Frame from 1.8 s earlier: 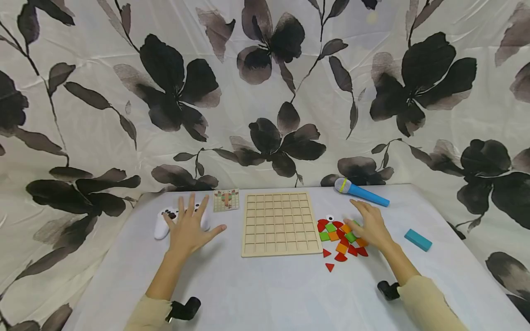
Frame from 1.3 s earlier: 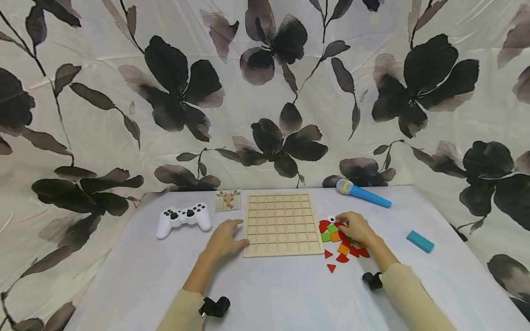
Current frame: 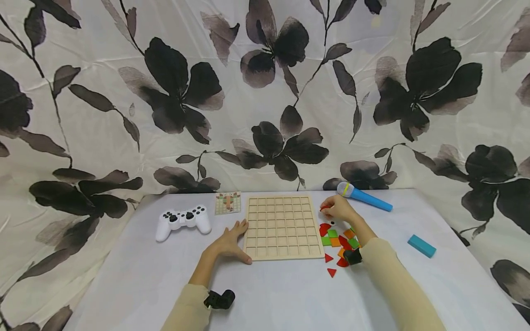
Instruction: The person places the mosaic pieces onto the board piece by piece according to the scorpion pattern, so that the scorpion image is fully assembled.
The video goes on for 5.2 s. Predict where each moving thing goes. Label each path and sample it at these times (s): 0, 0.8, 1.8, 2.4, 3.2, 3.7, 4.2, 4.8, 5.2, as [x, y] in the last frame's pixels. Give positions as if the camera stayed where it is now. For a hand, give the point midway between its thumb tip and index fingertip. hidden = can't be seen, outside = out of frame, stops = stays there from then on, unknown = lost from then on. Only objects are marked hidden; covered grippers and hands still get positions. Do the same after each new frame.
red quarter-circle mosaic piece: [321, 210] [296, 200] stops
red quarter-circle mosaic piece: [325, 226] [325, 226] [325, 226] [325, 226] [324, 226] [325, 225] [319, 214] [308, 204] [306, 206]
right hand: [314, 209] [288, 195] unknown

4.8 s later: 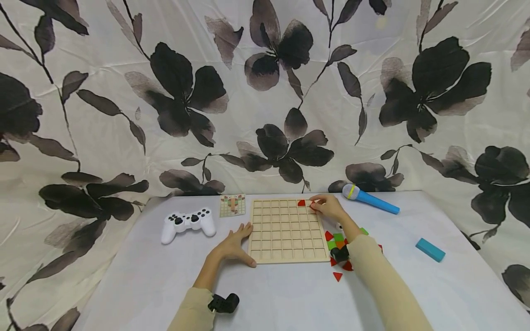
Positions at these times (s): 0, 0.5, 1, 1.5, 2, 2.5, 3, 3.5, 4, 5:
green square mosaic piece: [339, 237] [339, 237] [339, 237] [339, 237] [339, 237] [339, 237] [339, 238] [336, 232] [308, 210] [301, 210]

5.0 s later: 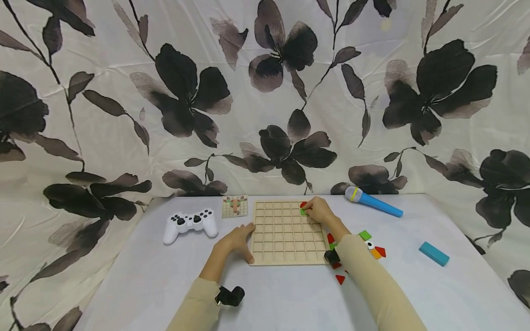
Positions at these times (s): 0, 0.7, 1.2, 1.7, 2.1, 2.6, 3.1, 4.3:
red quarter-circle mosaic piece: [330, 238] [330, 238] [330, 238] [331, 236] [330, 238] [332, 239] [331, 225] [296, 211]
right hand: [294, 209] [315, 226] [325, 237] [319, 237] [320, 239] [322, 240] [318, 229] [289, 207]

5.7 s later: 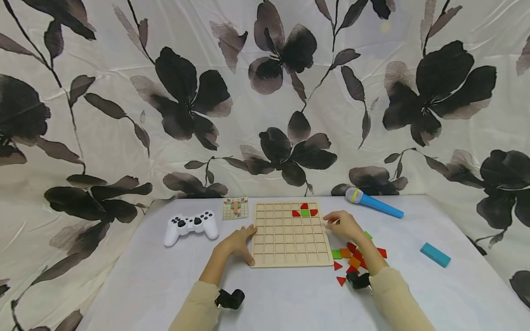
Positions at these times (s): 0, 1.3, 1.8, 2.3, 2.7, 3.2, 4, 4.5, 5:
orange square mosaic piece: [345, 253] [346, 253] [346, 253] [346, 245] [307, 215] [288, 212] stops
right hand: [317, 222] [334, 252] [333, 252] [333, 245] [299, 213] [279, 208] [283, 214] [323, 217] [334, 231]

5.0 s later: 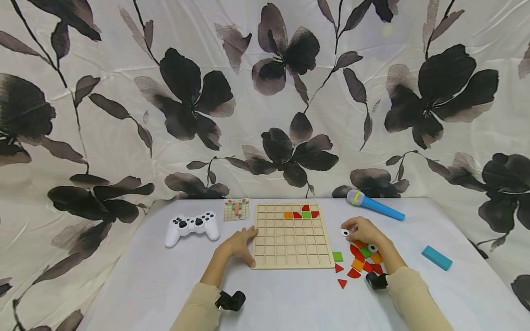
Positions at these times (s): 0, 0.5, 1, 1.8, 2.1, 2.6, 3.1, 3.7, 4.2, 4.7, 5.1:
white round eye mosaic piece: [345, 233] [344, 230] [314, 209] [297, 208] stops
right hand: [335, 232] [333, 228] [306, 206] [289, 202] [289, 202] [287, 203] [288, 204] [289, 204] [305, 203] [347, 223] [360, 238]

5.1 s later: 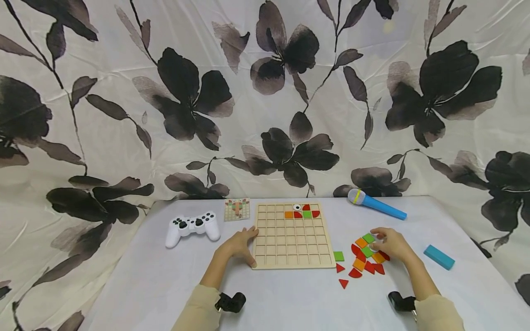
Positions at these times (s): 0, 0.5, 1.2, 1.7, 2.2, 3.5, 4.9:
green square mosaic piece: [369, 238] [366, 238] [365, 237] [363, 233] [351, 228] [340, 231] [340, 231]
right hand: [361, 237] [355, 238] [356, 237] [358, 231] [345, 226] [332, 230] [336, 229]

